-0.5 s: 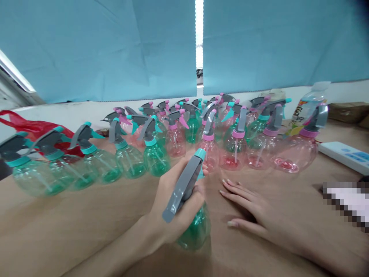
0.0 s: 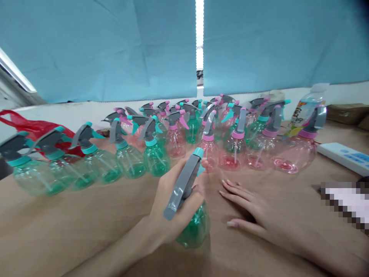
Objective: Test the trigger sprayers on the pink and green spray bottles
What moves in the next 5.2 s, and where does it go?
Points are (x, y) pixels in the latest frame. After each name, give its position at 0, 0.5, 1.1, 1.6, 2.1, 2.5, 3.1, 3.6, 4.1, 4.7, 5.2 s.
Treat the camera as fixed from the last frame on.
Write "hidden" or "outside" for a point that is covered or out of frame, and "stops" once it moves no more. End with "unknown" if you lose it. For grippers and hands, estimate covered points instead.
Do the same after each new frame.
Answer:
green spray bottle: (192, 207) (192, 207) (192, 207) (193, 211) (194, 217) (193, 220) (177, 182) (179, 158) (179, 151) stops

